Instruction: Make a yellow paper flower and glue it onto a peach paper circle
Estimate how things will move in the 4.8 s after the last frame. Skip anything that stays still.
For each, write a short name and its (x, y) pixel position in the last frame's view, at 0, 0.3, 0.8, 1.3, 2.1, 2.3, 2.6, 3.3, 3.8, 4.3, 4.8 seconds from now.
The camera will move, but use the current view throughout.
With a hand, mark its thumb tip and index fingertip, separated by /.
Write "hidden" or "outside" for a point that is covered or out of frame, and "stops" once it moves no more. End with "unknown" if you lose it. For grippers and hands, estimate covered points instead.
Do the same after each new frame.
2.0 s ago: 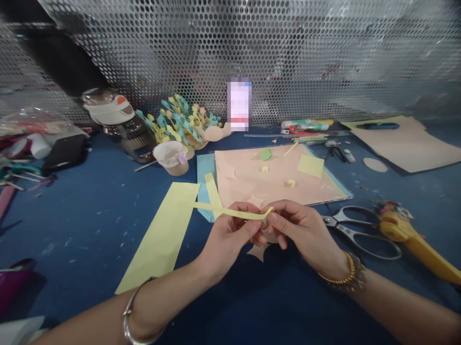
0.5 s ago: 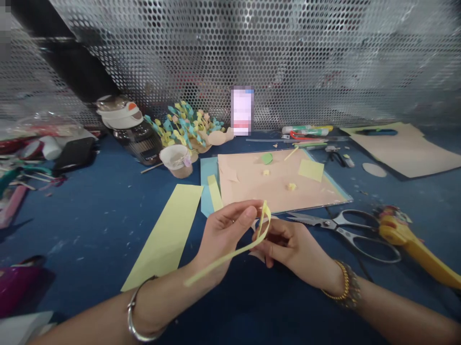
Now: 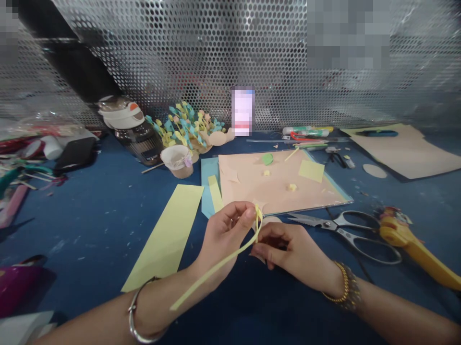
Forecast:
yellow paper strip flower on a stem: (255, 233) (258, 236) (262, 219) (261, 197) (261, 205) (261, 205) (263, 208) (258, 210) (258, 208) (263, 215) (264, 213)
left hand: (255, 208)/(258, 217) (257, 210)/(258, 215) (225, 188)/(249, 196) (254, 203)/(252, 198) (257, 212)/(251, 207) (260, 212)/(254, 212) (261, 215)/(262, 211) (262, 220)/(260, 211) (259, 217)/(254, 204) (263, 223)/(258, 209) (264, 224)/(259, 208)
right hand: (253, 250)/(252, 250) (253, 249)/(253, 249) (265, 223)/(265, 223) (269, 217)/(268, 217) (264, 235)/(260, 235) (264, 236)/(259, 233) (264, 235)/(262, 238) (264, 232)/(260, 237) (279, 222)/(284, 214) (262, 234)/(267, 227) (271, 225)/(268, 228)

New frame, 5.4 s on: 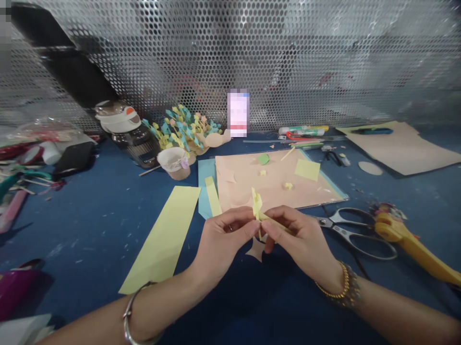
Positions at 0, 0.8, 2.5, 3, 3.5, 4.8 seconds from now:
yellow paper strip flower on a stem: (258, 211) (259, 211) (254, 207) (256, 207) (250, 202) (252, 201)
yellow hot glue gun: (406, 240) (406, 240) (406, 240) (400, 221) (393, 200) (317, 217)
left hand: (259, 222)/(260, 218) (259, 223)/(263, 221) (255, 216)/(254, 215) (256, 215)/(255, 215) (251, 211)/(252, 212) (252, 211)/(254, 212)
right hand: (263, 224)/(261, 225) (264, 220)/(259, 225) (309, 200)/(305, 190) unknown

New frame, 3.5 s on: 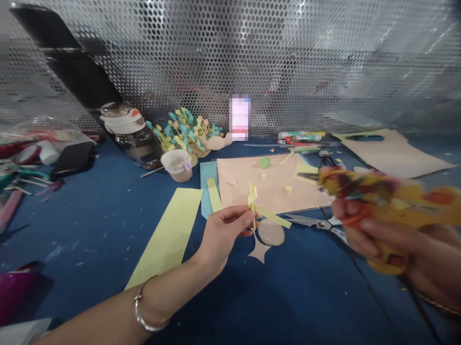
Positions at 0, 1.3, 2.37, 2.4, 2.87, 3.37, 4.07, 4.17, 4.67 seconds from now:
yellow hot glue gun: (389, 203) (317, 218) (318, 218) (318, 218) (320, 218) (318, 213) (322, 214) (324, 213) (323, 222)
right hand: (354, 219)/(340, 210) (295, 229)/(317, 260) (296, 230)/(315, 257) (296, 230)/(315, 257) (297, 231)/(319, 259) (290, 230)/(291, 223) (291, 228)/(295, 228) (296, 225)/(296, 225) (296, 237)/(319, 260)

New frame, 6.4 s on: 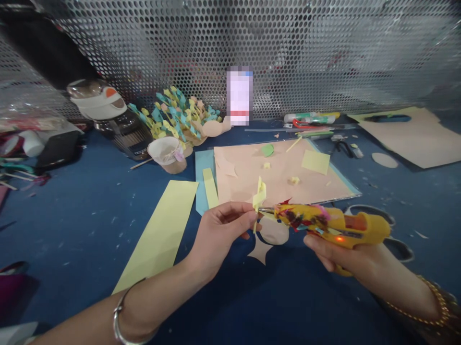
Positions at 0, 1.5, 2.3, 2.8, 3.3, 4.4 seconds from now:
yellow hot glue gun: (335, 226) (336, 223) (336, 226) (379, 222) (422, 217) (435, 238)
right hand: (302, 237)/(303, 247) (304, 236)/(303, 247) (303, 239)/(293, 230) unknown

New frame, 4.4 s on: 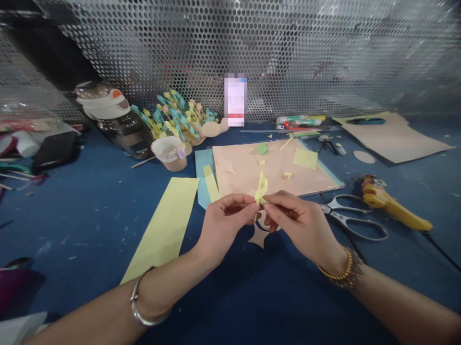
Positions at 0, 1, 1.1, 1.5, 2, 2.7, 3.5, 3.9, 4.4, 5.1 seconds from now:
yellow paper strip flower on a stem: (261, 193) (260, 192) (260, 192) (259, 192) (258, 192) (258, 195) (255, 194) (255, 193) (268, 182) (266, 188)
left hand: (259, 204)/(257, 203) (256, 203)/(252, 200) (257, 203)/(253, 201) (257, 204)/(251, 197) (256, 202)/(255, 198) (259, 205)/(253, 193) (259, 206)/(255, 204) (260, 206)/(258, 206) (253, 201)/(250, 193) (256, 206)/(260, 200)
right hand: (266, 207)/(257, 205) (267, 207)/(258, 203) (267, 207)/(258, 203) (265, 207)/(256, 203) (275, 198)/(257, 199) (256, 221)/(260, 219) (263, 215)/(265, 217) (262, 215)/(265, 218) (268, 206)/(271, 208) (266, 214)/(266, 214)

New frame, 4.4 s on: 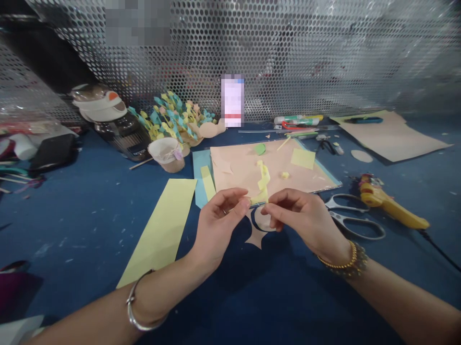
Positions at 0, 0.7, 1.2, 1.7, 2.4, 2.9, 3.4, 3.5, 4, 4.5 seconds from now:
yellow paper strip flower on a stem: (264, 183) (262, 189) (254, 190) (255, 193) (261, 187) (260, 188) (254, 190) (254, 188) stops
left hand: (249, 202)/(247, 194) (253, 207)/(256, 201) (254, 212)/(250, 194) (258, 215)/(249, 192) (258, 213)/(255, 199) (260, 213)/(259, 206) (258, 210)/(258, 204) stops
right hand: (264, 206)/(267, 209) (262, 215)/(262, 215) (259, 214)/(270, 208) (257, 214)/(263, 203) (258, 209)/(262, 211) (260, 210)/(261, 212) (261, 209)/(257, 207) stops

